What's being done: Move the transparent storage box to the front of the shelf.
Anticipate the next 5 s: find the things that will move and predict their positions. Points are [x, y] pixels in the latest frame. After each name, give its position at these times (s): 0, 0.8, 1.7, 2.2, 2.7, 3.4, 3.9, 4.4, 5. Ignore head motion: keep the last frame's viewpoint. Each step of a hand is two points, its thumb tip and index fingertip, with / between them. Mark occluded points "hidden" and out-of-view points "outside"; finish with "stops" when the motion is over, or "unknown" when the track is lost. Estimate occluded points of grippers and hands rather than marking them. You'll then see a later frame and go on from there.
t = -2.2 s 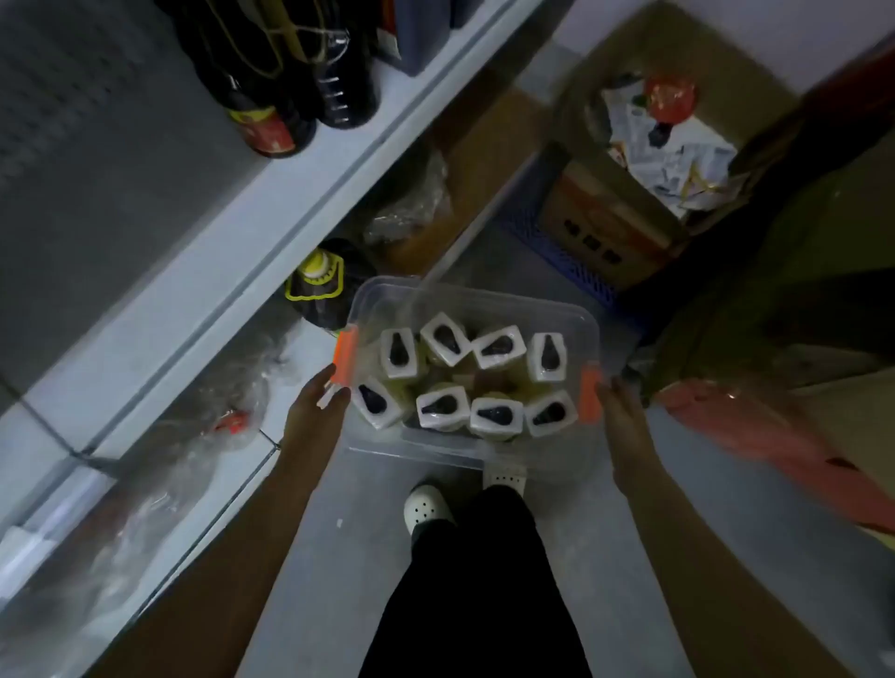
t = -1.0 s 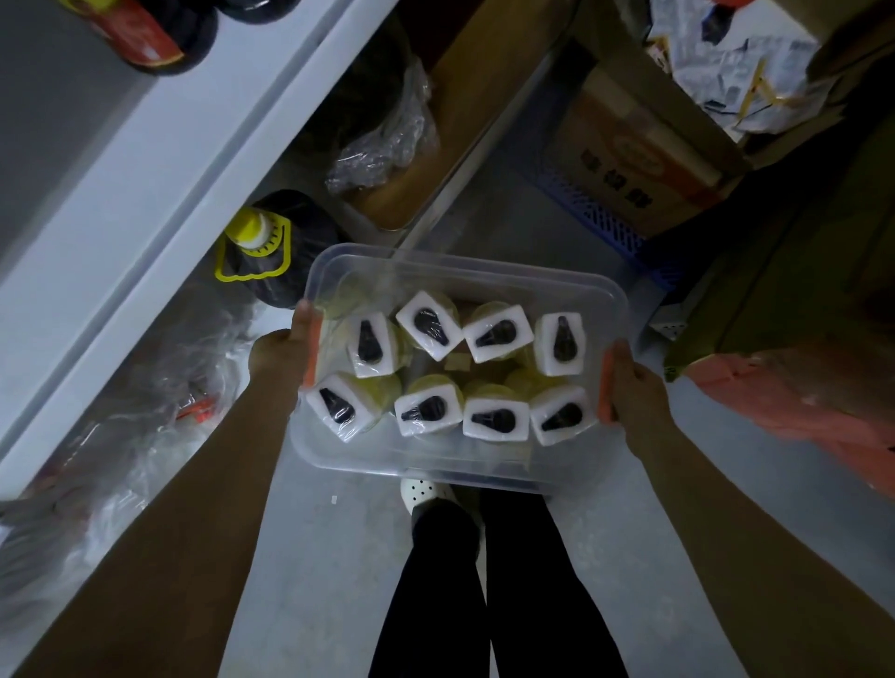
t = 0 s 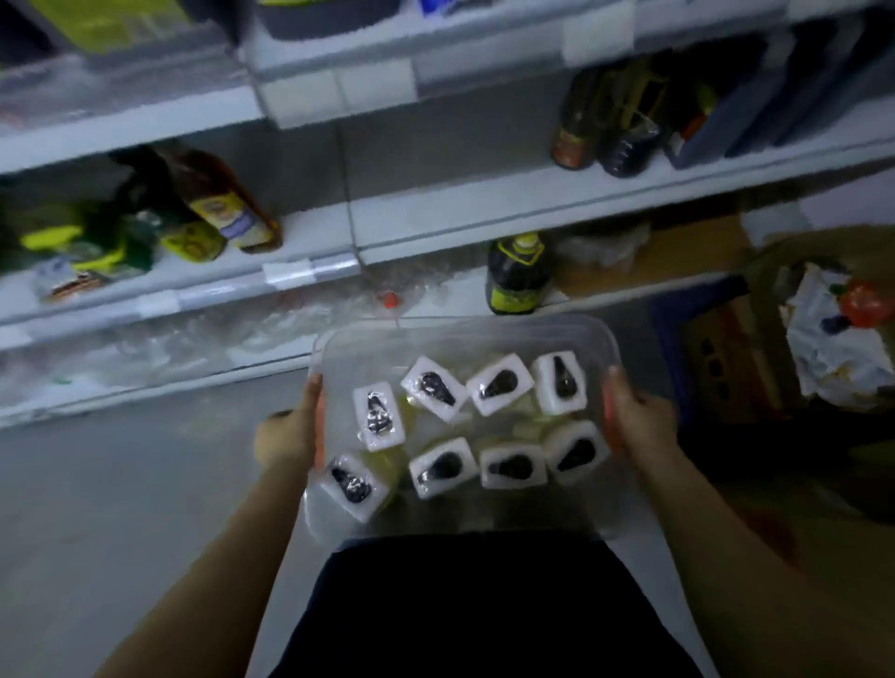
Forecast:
transparent storage box with orange handles: [466, 428] [331, 638] outside outside outside outside outside outside outside
pale yellow shampoo bottle with white cap: [357, 485] outside outside outside outside outside outside outside outside
pale yellow shampoo bottle with white cap: [443, 466] outside outside outside outside outside outside outside outside
pale yellow shampoo bottle with white cap: [513, 464] [389, 613] [58, 644] outside outside outside outside outside outside
pale yellow shampoo bottle with white cap: [575, 452] [408, 558] [34, 583] outside outside outside outside outside outside
left hand: [315, 370]/[315, 434] outside outside outside outside outside outside outside outside
right hand: [607, 367]/[602, 407] [352, 451]/[397, 452] outside/[27, 522] outside outside outside outside outside outside

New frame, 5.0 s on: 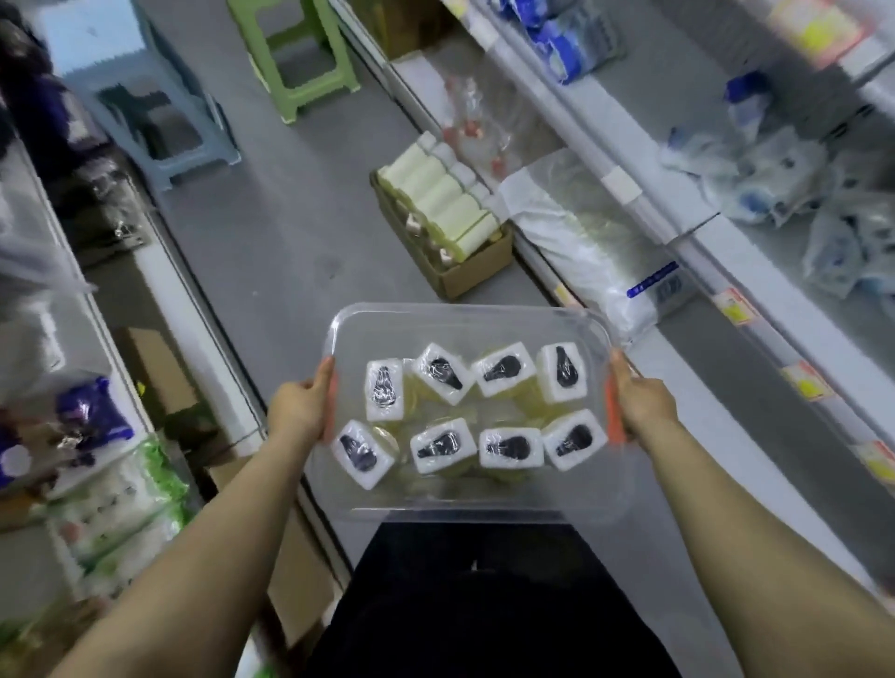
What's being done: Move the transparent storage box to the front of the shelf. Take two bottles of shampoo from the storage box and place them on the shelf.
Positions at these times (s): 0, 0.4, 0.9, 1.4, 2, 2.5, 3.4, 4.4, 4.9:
transparent storage box with orange handles: [473, 411] [494, 296] [490, 296] [500, 325] [528, 313] [533, 305] stops
pale yellow shampoo bottle with white cap: [364, 453] [385, 332] [410, 301] [437, 319] [473, 304] [483, 297] [489, 300] [488, 306] [493, 278]
pale yellow shampoo bottle with white cap: [443, 446] [454, 348] [452, 331] [465, 348] [497, 331] [506, 323] [510, 325] [507, 328] [522, 299]
pale yellow shampoo bottle with white cap: [510, 447] [507, 368] [481, 362] [484, 377] [513, 356] [523, 346] stops
pale yellow shampoo bottle with white cap: [572, 439] [559, 382] [514, 393] [507, 406] [532, 382] [543, 371] stops
left hand: [330, 353]/[331, 406] [375, 241]/[361, 288] [430, 249]/[413, 273] [456, 280]/[440, 295] [489, 265]/[475, 278] [495, 261]/[482, 272] [510, 273]/[499, 271] [471, 300]/[489, 298] [490, 282]/[493, 265]
right hand: [616, 350]/[612, 403] [619, 309]/[599, 354] [574, 362]/[549, 381] [562, 385]/[536, 401] [580, 370]/[562, 379] [584, 359]/[569, 366] [570, 365]/[566, 377] [507, 334]/[519, 323] [513, 303]/[531, 293]

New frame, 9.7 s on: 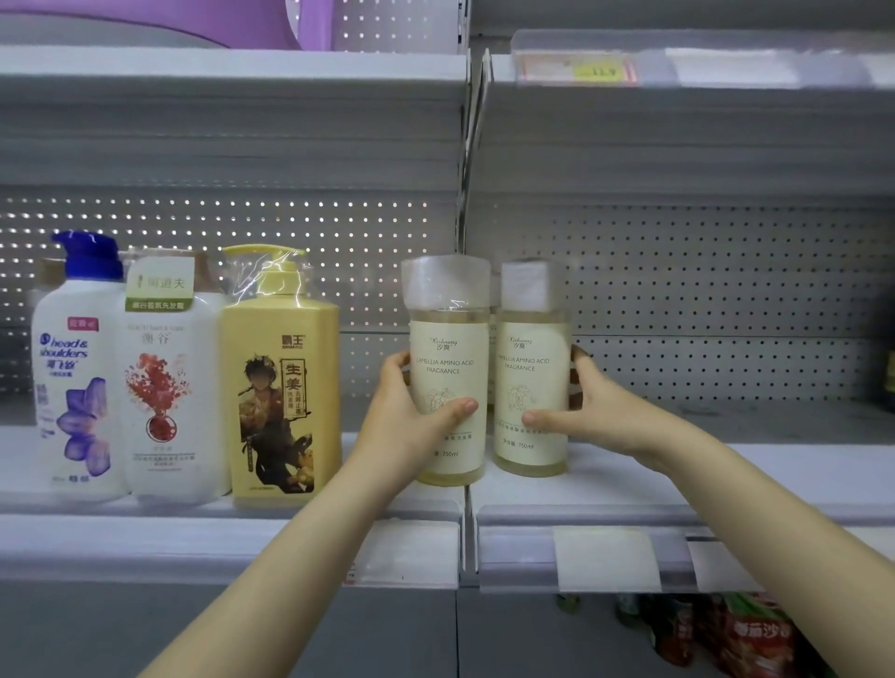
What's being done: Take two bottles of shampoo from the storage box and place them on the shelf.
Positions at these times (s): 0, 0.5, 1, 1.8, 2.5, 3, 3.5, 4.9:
pale yellow shampoo bottle with white cap: [449, 370] [451, 372] [455, 367] [453, 358] [449, 352] [448, 348] [449, 349] [280, 515]
pale yellow shampoo bottle with white cap: [531, 369] [532, 369] [525, 365] [517, 356] [509, 352] [505, 348] [505, 348] [352, 530]
left hand: [473, 398]/[417, 347] [470, 417]/[419, 353] [479, 409]/[424, 352] [471, 396]/[428, 356] [468, 384]/[421, 350] [462, 377]/[417, 346] [462, 377]/[417, 345] outside
right hand: [521, 417]/[538, 354] [524, 424]/[535, 370] [517, 417]/[524, 369] [511, 405]/[519, 359] [504, 397]/[515, 353] [499, 392]/[512, 350] [500, 393]/[512, 351] outside

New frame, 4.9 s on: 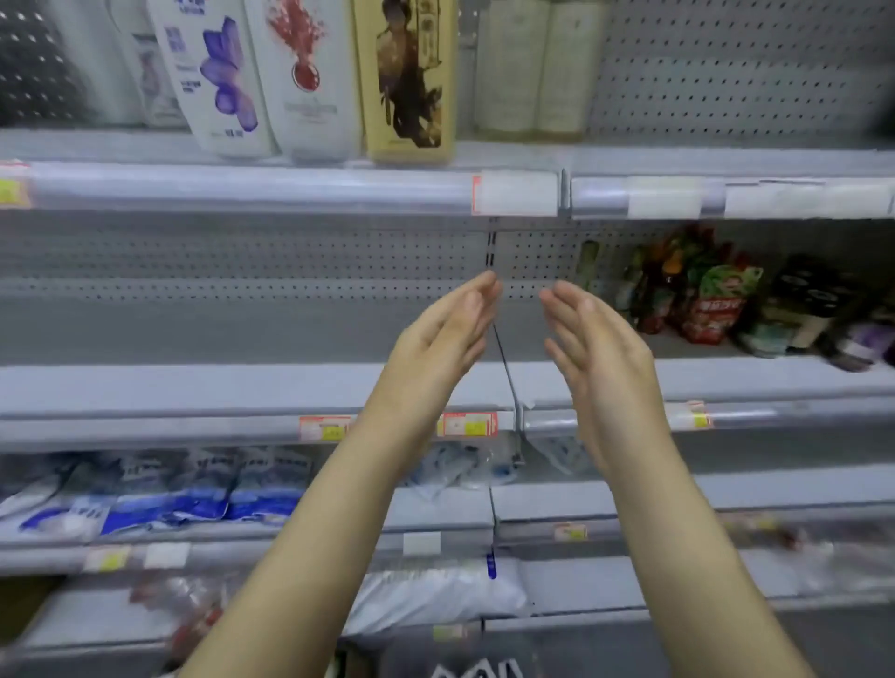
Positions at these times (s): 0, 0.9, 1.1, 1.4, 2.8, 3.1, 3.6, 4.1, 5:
pale yellow shampoo bottle with white cap: hidden outside outside outside outside outside outside outside [754, 521]
left hand: [477, 293]/[495, 274] [469, 582]/[472, 576] [473, 636]/[474, 634] outside outside outside outside outside [760, 367]/[692, 340]
right hand: [579, 299]/[555, 281] [557, 584]/[538, 579] [550, 629]/[534, 633] [542, 665]/[530, 669] outside outside outside outside outside

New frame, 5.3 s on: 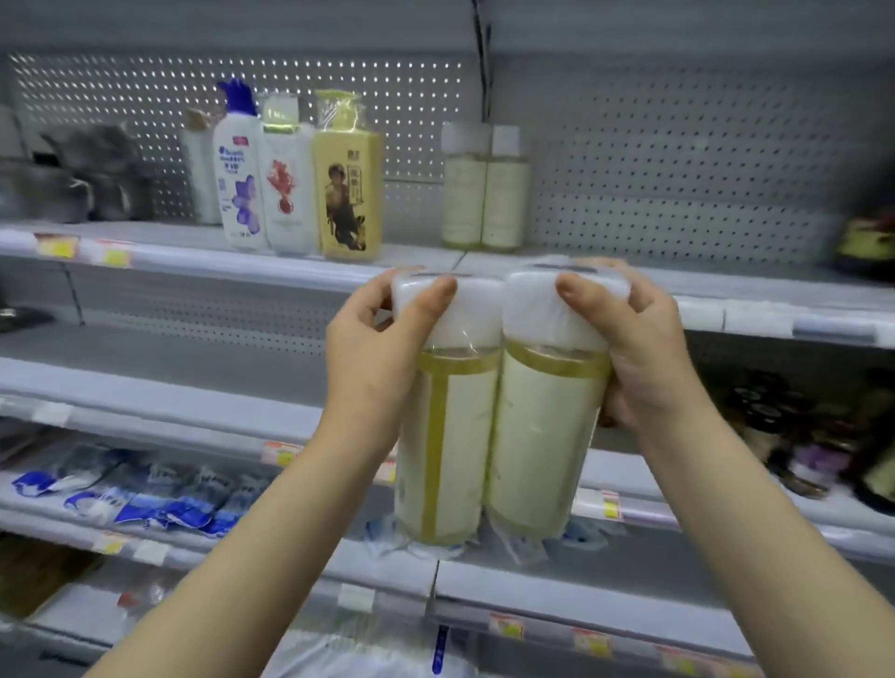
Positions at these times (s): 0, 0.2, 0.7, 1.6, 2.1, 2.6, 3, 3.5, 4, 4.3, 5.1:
pale yellow shampoo bottle with white cap: [446, 411] [448, 345] [416, 176] [455, 183] [454, 192] stops
pale yellow shampoo bottle with white cap: [550, 403] [550, 337] [507, 189] [513, 196] [507, 203] [506, 198] stops
left hand: [447, 283]/[440, 283] [452, 205]/[451, 212] [414, 15]/[423, 50] [454, 83]/[444, 126] [450, 89]/[440, 126] [478, 191]/[437, 158] [461, 194]/[437, 176] [467, 218]/[430, 182] [455, 218]/[438, 185] [462, 218]/[440, 190] [465, 218]/[438, 194]
right hand: [556, 283]/[563, 273] [571, 207]/[564, 215] [545, 33]/[544, 63] [539, 102]/[534, 116] [525, 97]/[513, 118] [492, 186]/[535, 154] [498, 190]/[523, 179] [487, 219]/[515, 194] [491, 224]/[508, 207] stops

